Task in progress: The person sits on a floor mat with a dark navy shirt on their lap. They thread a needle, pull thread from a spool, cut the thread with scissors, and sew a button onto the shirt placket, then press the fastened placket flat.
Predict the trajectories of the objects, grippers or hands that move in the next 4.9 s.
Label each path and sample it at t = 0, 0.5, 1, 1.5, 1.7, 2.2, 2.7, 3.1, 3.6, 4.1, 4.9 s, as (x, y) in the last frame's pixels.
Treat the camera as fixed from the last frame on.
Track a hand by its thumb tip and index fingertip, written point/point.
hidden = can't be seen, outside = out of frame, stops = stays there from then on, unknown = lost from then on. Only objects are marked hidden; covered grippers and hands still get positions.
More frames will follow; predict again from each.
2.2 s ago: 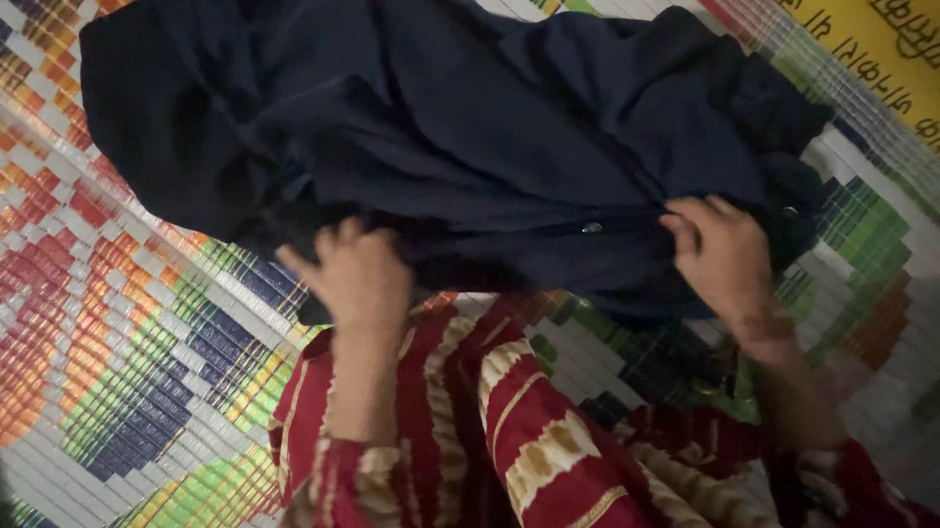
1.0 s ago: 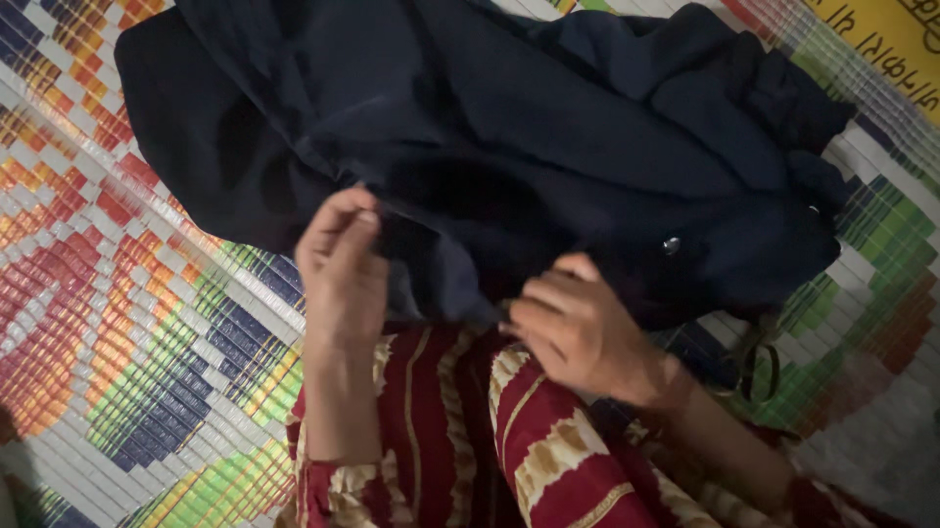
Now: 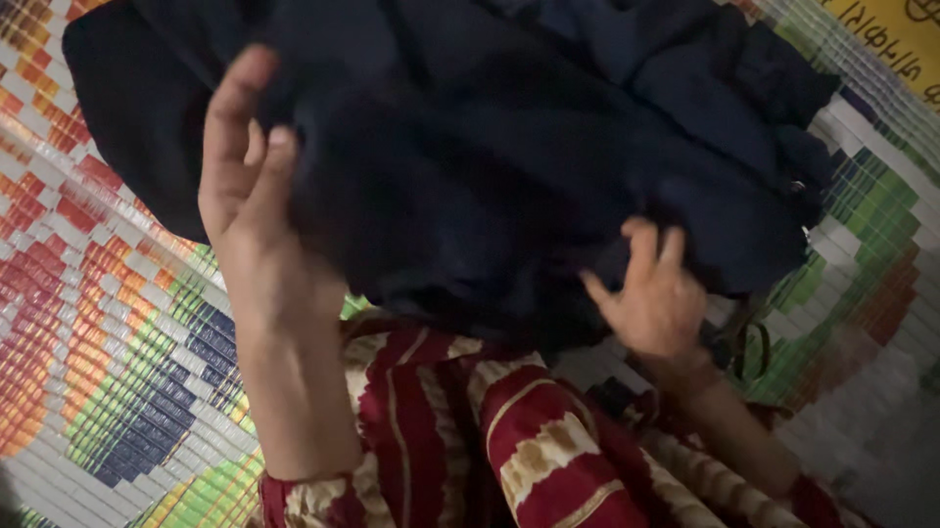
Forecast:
dark navy shirt: (455, 161) (463, 150) (473, 139) (465, 139) (464, 136) (460, 136) (459, 133) (457, 139) (476, 137) (486, 164) (481, 160)
left hand: (296, 151)/(262, 88) (467, 165)/(476, 165) (584, 226)/(593, 226) (585, 238)/(586, 261) (578, 233)/(576, 254) (571, 237)/(576, 256) (548, 233)/(562, 243) (587, 260)/(585, 218) (625, 228)/(662, 181) (597, 288)/(591, 246) (602, 257)/(602, 237)
right hand: (588, 278)/(630, 232) (602, 229)/(621, 194) (597, 257)/(607, 215) (592, 249)/(609, 222) (589, 254)/(608, 228) (592, 253)/(613, 225) (558, 284)/(587, 224) (606, 254)/(619, 207) (638, 240)/(624, 213) (806, 249)/(796, 311) (815, 283)/(785, 312)

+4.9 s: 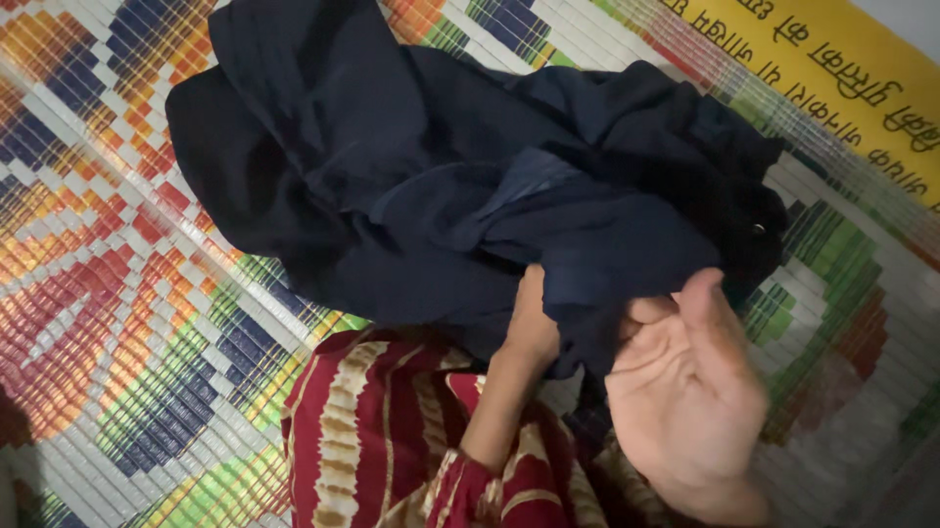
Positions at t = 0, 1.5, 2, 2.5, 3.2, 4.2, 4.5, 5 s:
dark navy shirt: (470, 191) (474, 189) (468, 196) (462, 196) (469, 200) (447, 200) (461, 200) (460, 204)
left hand: (583, 284)/(584, 267) (358, 276)/(351, 243) (389, 278)/(394, 232) (418, 270)/(433, 249) (424, 269)/(467, 259) (428, 273)/(459, 273) (439, 274)/(454, 238) (450, 269)/(463, 245)
right hand: (724, 291)/(694, 311) (728, 272)/(738, 222) (817, 230)/(807, 267) (777, 237)/(782, 236) (508, 287)/(525, 260) (627, 285)/(609, 275) (640, 267)/(625, 262) (628, 264)/(613, 256)

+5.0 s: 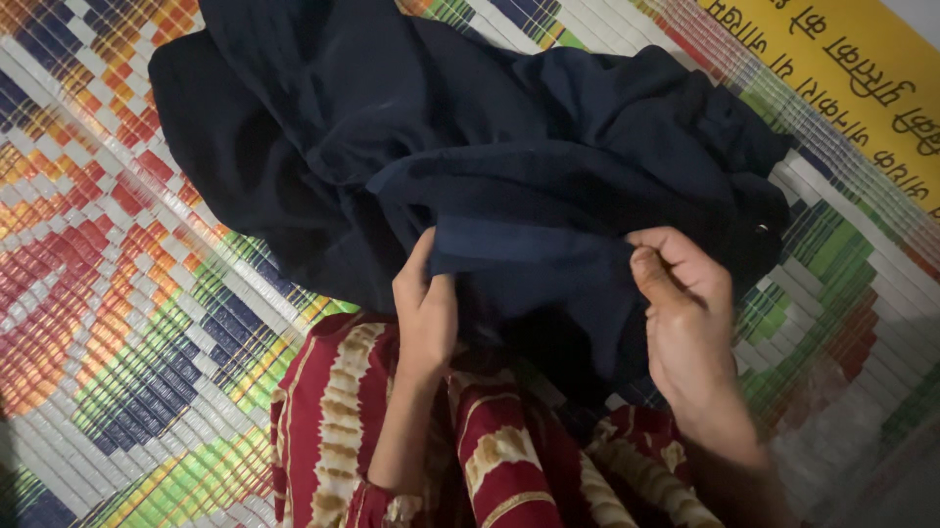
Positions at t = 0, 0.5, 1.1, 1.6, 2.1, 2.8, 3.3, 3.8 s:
left hand: (449, 252)/(463, 226) (521, 287)/(529, 261) (540, 316)/(541, 285) (468, 263)/(471, 245) (621, 390)/(578, 276) (395, 282)/(435, 239) (284, 273)/(331, 214) (143, 292)/(209, 236)
right hand: (637, 253)/(621, 244) (652, 243)/(658, 217) (558, 274)/(581, 270) (528, 309)/(519, 280) (603, 265)/(635, 244) (547, 294)/(537, 235) (508, 344)/(495, 347) (530, 293)/(517, 255)

